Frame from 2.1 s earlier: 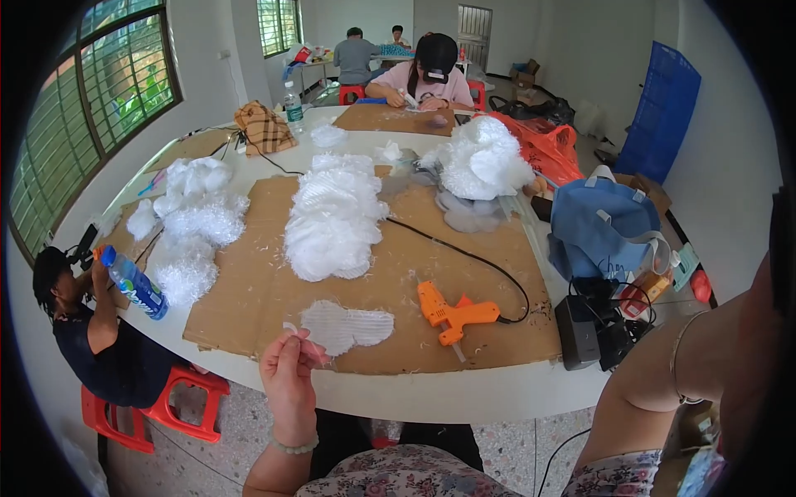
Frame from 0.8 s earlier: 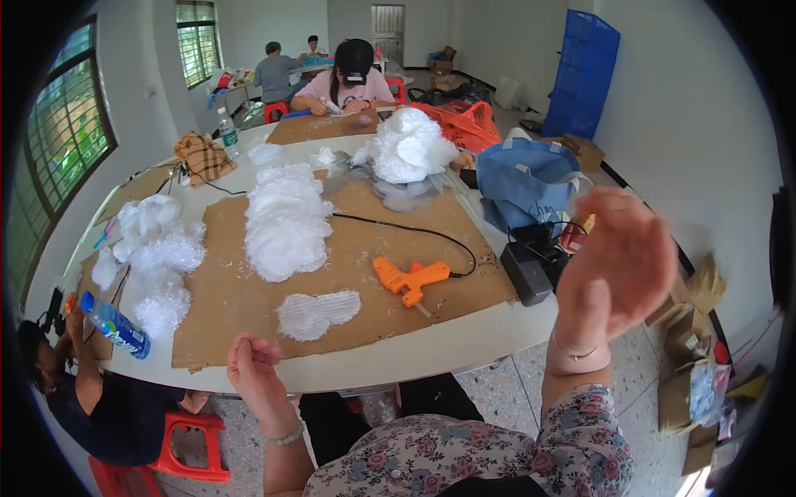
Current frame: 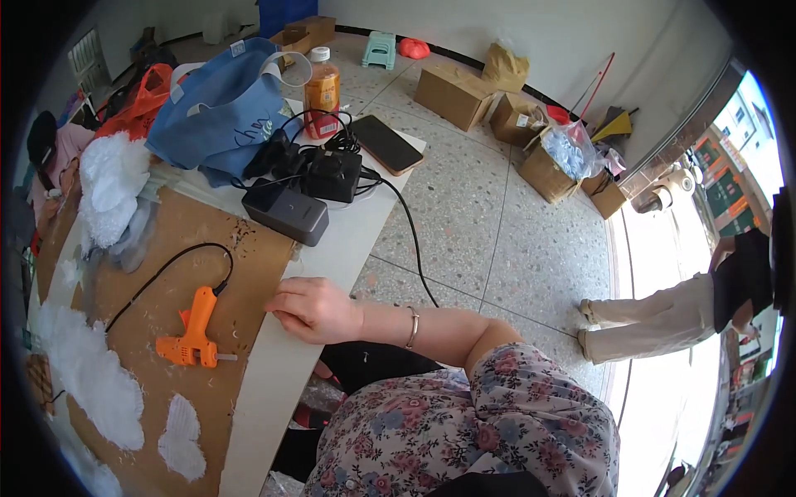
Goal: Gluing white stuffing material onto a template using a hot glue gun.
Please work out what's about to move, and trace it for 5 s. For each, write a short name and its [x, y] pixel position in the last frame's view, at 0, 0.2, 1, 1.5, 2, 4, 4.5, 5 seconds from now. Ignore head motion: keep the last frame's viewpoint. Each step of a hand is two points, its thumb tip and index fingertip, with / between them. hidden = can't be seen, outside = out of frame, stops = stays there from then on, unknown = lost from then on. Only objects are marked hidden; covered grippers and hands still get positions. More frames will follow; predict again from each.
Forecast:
right hand: [283, 312]/[272, 308] [278, 324]/[269, 317] [279, 325]/[271, 318] [392, 266]/[377, 251] [643, 117]/[665, 126] [605, 98]/[625, 91] [630, 141]/[640, 143] [506, 202]/[500, 194]

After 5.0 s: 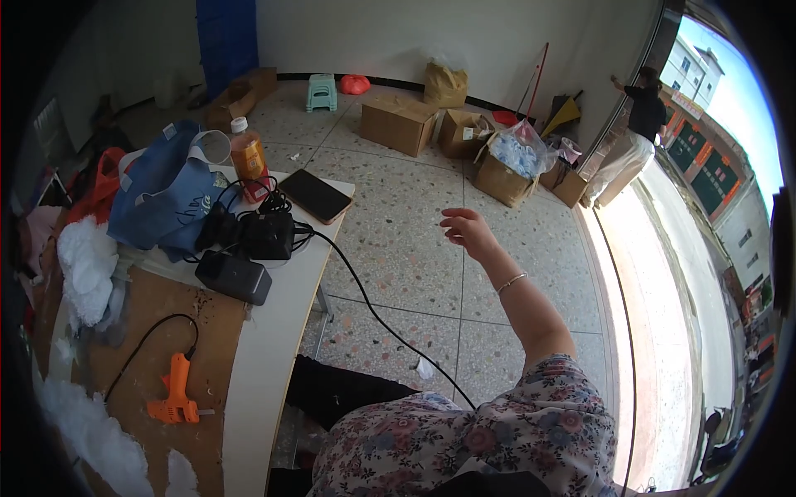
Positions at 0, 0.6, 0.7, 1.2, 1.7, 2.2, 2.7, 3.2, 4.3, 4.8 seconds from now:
right hand: [450, 221]/[444, 215] [427, 320]/[429, 304] [466, 253]/[476, 233] [593, 108]/[601, 108] [592, 120]/[598, 117] [595, 120]/[601, 118] [568, 118]/[575, 113] [465, 110]/[455, 98] outside [163, 487]/[149, 496]

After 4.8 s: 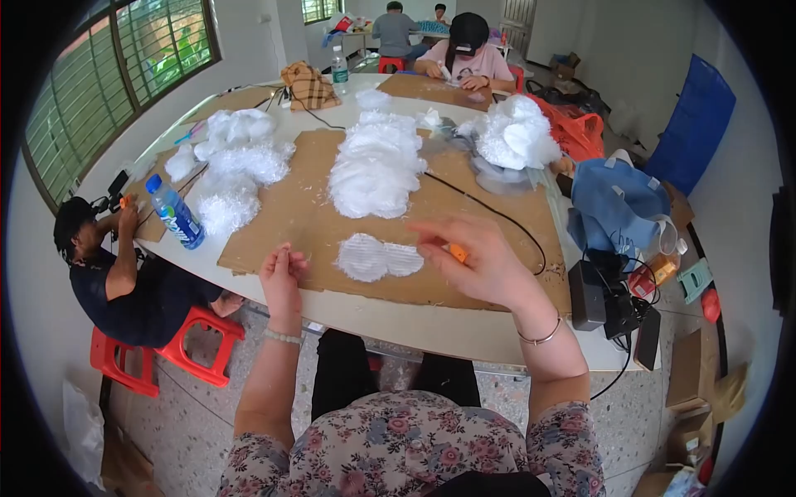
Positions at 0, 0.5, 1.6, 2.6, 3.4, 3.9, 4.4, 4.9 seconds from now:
translucent mesh template: [292, 258] [301, 261] [385, 241] [418, 219] [382, 260] stops
left hand: [281, 250]/[288, 244] [285, 259]/[295, 255] [345, 223]/[368, 223] [345, 264]/[359, 258] [342, 269]/[354, 261] [345, 277]/[355, 268] [345, 269]/[353, 263] [340, 276]/[356, 268]
right hand: [428, 253]/[411, 232] [426, 246]/[417, 238] [412, 233]/[405, 224] [427, 218]/[416, 210] [423, 263]/[411, 264] stops

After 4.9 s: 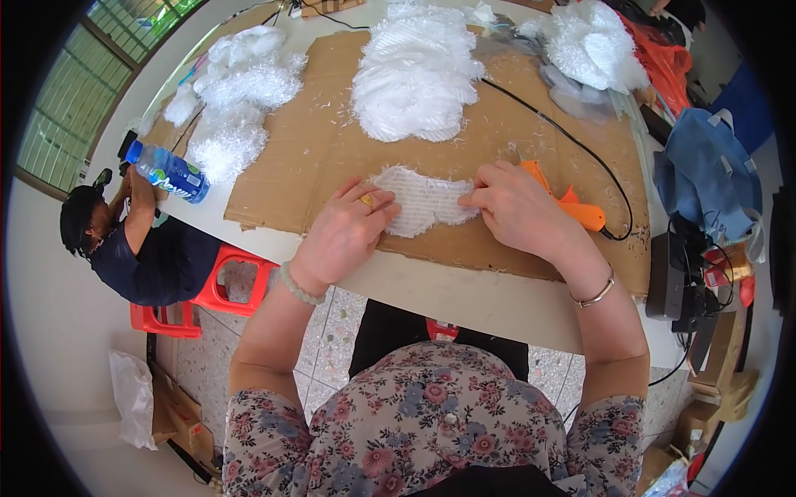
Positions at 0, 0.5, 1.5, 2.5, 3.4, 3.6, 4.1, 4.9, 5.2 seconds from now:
orange hot glue gun: [566, 204] [566, 204] [566, 204] [553, 201] [495, 184] [496, 185] [528, 183] [525, 186] [497, 181]
left hand: [375, 219]/[395, 209] [396, 233]/[402, 215] [392, 231]/[398, 196] [401, 234]/[400, 214] [407, 248]/[403, 221] stops
right hand: [490, 207]/[471, 205] [517, 176]/[494, 159] [500, 206]/[471, 205] [588, 216]/[567, 185] [507, 208]/[502, 207] [509, 210]/[506, 209] [542, 209]/[539, 199] [542, 211]/[541, 206] [514, 206]/[515, 200]

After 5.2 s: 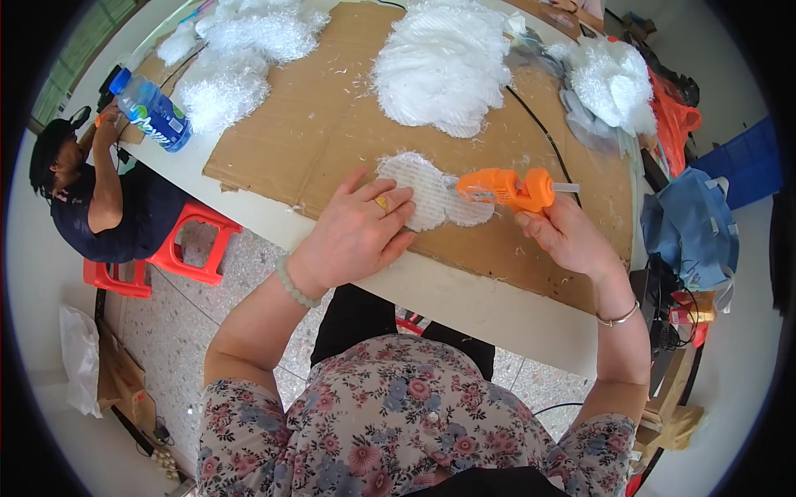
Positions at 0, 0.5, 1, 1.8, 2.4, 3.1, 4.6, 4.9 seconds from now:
orange hot glue gun: [512, 190] [494, 179] [481, 166] [487, 169] [471, 160] [457, 161] [542, 181] [541, 178]
white fuzzy wing-shaped fabric piece: [433, 195] [434, 196] [436, 196] [434, 196] [435, 196] [432, 197] [458, 200] [462, 202]
left hand: [401, 234]/[409, 210] [402, 233]/[410, 209] [406, 233]/[410, 209] [408, 233]/[409, 208] [407, 232]/[410, 208] [407, 231]/[409, 209] [441, 176]/[453, 177] [439, 188]/[452, 191]
right hand: [523, 217]/[522, 211] [508, 206]/[510, 205] [492, 193]/[501, 192] [500, 195]/[501, 195] [481, 186]/[489, 188] [468, 187]/[483, 200] [520, 190]/[512, 179] [518, 190]/[510, 179]

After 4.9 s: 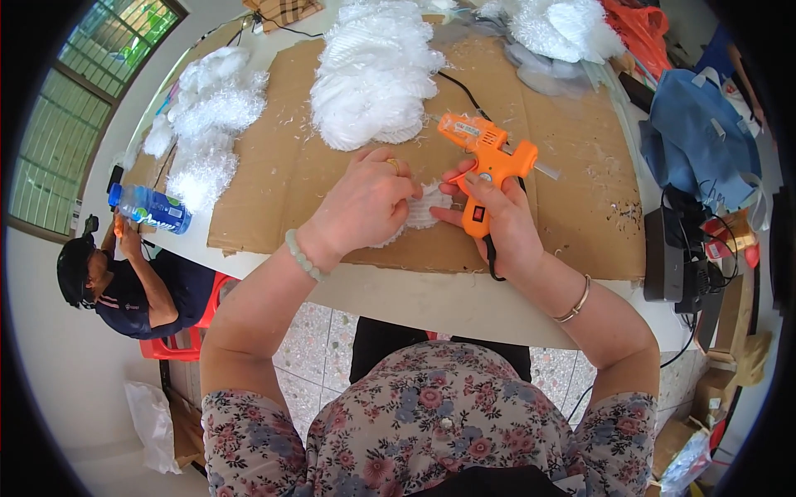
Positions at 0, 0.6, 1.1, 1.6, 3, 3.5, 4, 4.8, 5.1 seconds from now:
orange hot glue gun: [490, 153] [464, 124] [454, 133] [450, 138] [403, 126] [389, 133] [393, 129] [439, 108] [542, 143]
white fuzzy wing-shaped fabric piece: [422, 206] [425, 207] [422, 209] [388, 211] [387, 216] [385, 218] [381, 216] [389, 212] [395, 212]
left hand: [397, 200]/[413, 197] [399, 218]/[415, 208] [391, 222]/[411, 211] [354, 190]/[374, 170] [369, 215]/[365, 188] [371, 220]/[369, 202] [354, 207]/[353, 198] [349, 218]/[357, 201] [353, 221]/[365, 204]
right hand: [471, 174]/[464, 165] [443, 146]/[439, 140] [437, 158]/[432, 152] [433, 168]/[428, 160] [382, 156]/[384, 151] [375, 167]/[373, 158] [379, 166]/[380, 156] [425, 146]/[422, 133] [531, 184]/[517, 165]

